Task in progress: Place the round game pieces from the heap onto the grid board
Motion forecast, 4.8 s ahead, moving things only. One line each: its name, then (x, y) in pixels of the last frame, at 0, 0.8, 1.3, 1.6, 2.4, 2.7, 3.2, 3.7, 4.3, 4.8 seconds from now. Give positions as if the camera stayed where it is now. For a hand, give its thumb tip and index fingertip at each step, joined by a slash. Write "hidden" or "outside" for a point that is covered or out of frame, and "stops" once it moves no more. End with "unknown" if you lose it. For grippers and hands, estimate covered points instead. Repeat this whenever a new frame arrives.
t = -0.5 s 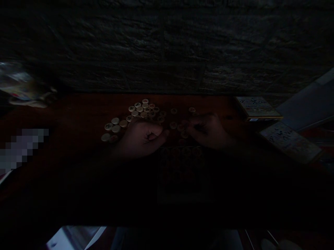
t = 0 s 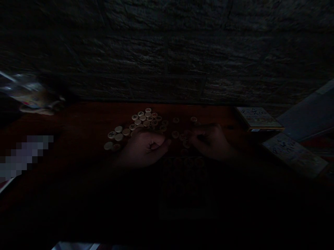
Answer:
left hand: (167, 140)/(150, 152) (157, 127)/(141, 140) (155, 125)/(139, 140) (152, 124)/(138, 140) (135, 112)/(125, 129) (135, 110)/(123, 127) (123, 101)/(111, 117) (145, 119)/(142, 125) (158, 128)/(170, 124) (163, 130)/(167, 126)
right hand: (187, 134)/(191, 146) (224, 108)/(209, 133) (235, 107)/(216, 133) unknown

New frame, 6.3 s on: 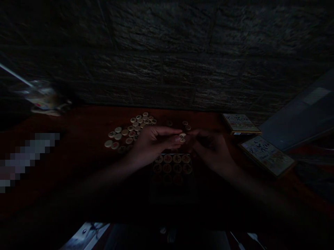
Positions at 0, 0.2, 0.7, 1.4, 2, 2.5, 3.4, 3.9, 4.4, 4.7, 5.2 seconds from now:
round wooden chess piece with black character: (183, 138) (182, 139) (183, 141) (182, 143) (182, 139) (182, 144) (184, 143) (183, 145) (182, 143) (183, 145) (183, 148)
left hand: (184, 140)/(184, 132) (183, 143)/(184, 135) (183, 145)/(188, 137) (183, 146)/(189, 139) (183, 143)/(186, 134) (185, 146)/(184, 143) (184, 148)/(187, 143) (185, 151)/(188, 141) (184, 148)/(188, 137) (186, 152)/(189, 138) (186, 155)/(190, 144)
right hand: (185, 139)/(184, 142) (180, 141)/(181, 143) (179, 143)/(182, 146) (176, 147)/(181, 146) (179, 149)/(180, 141) (177, 145)/(183, 148) (178, 144)/(183, 146) (176, 146)/(182, 144) (181, 143)/(183, 140) (177, 148)/(183, 144) (180, 147)/(186, 152)

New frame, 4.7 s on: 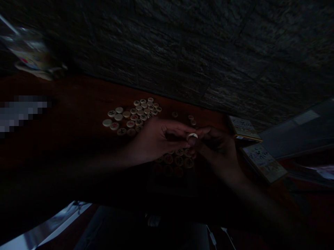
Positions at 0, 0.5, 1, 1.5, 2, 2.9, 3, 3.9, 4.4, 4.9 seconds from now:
left hand: (195, 146)/(199, 133) (194, 149)/(200, 139) (194, 141)/(198, 131) (193, 145)/(198, 130) (196, 148)/(201, 133) (197, 143)/(193, 130) (196, 144)/(194, 129) stops
right hand: (187, 140)/(192, 137) (190, 140)/(194, 146) (194, 134)/(191, 138) (194, 134)/(193, 137) (190, 140)/(192, 137) (188, 147)/(190, 133) (188, 147)/(189, 133) (187, 150)/(189, 136) stops

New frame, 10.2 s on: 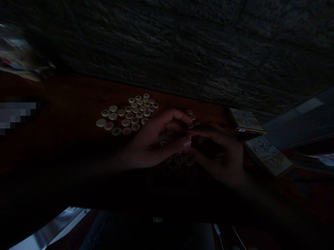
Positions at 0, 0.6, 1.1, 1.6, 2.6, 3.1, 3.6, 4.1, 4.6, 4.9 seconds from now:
round wooden chess piece with black character: (189, 140) (191, 138) (189, 138) (191, 147) hidden hidden hidden hidden hidden hidden
left hand: (194, 143)/(192, 125) (195, 144)/(192, 126) (192, 140)/(190, 127) (189, 148)/(193, 136) (182, 141)/(188, 139) (182, 141)/(188, 140) (182, 141)/(188, 139) (182, 141)/(188, 140) (183, 142)/(189, 140) (180, 133)/(184, 133)
right hand: (184, 150)/(185, 134) (184, 147)/(189, 135) (186, 149)/(187, 132) (190, 155)/(187, 143) (198, 182)/(184, 172) (198, 179)/(188, 181) (195, 177)/(180, 178) (197, 175)/(179, 177) (197, 175)/(185, 180) (214, 131)/(210, 138)

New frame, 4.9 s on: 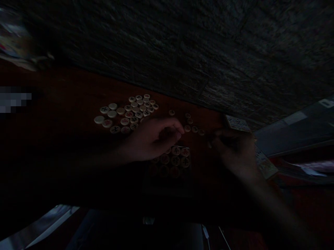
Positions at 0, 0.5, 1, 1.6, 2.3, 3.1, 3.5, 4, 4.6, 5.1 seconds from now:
round wooden chess piece: (172, 112) (172, 112) (172, 112) (172, 112) (174, 117) (177, 125) stops
left hand: (179, 135)/(183, 136) (169, 113)/(170, 118) (164, 113)/(166, 117) (159, 113)/(163, 115) (160, 112)/(163, 114) (175, 128)/(181, 121) (176, 129)/(185, 123) (175, 129)/(184, 123) (175, 127)/(184, 124) (178, 132)/(186, 123)
right hand: (210, 136)/(206, 142) (212, 127)/(207, 127) (213, 132)/(209, 133) (207, 128)/(201, 127) unknown

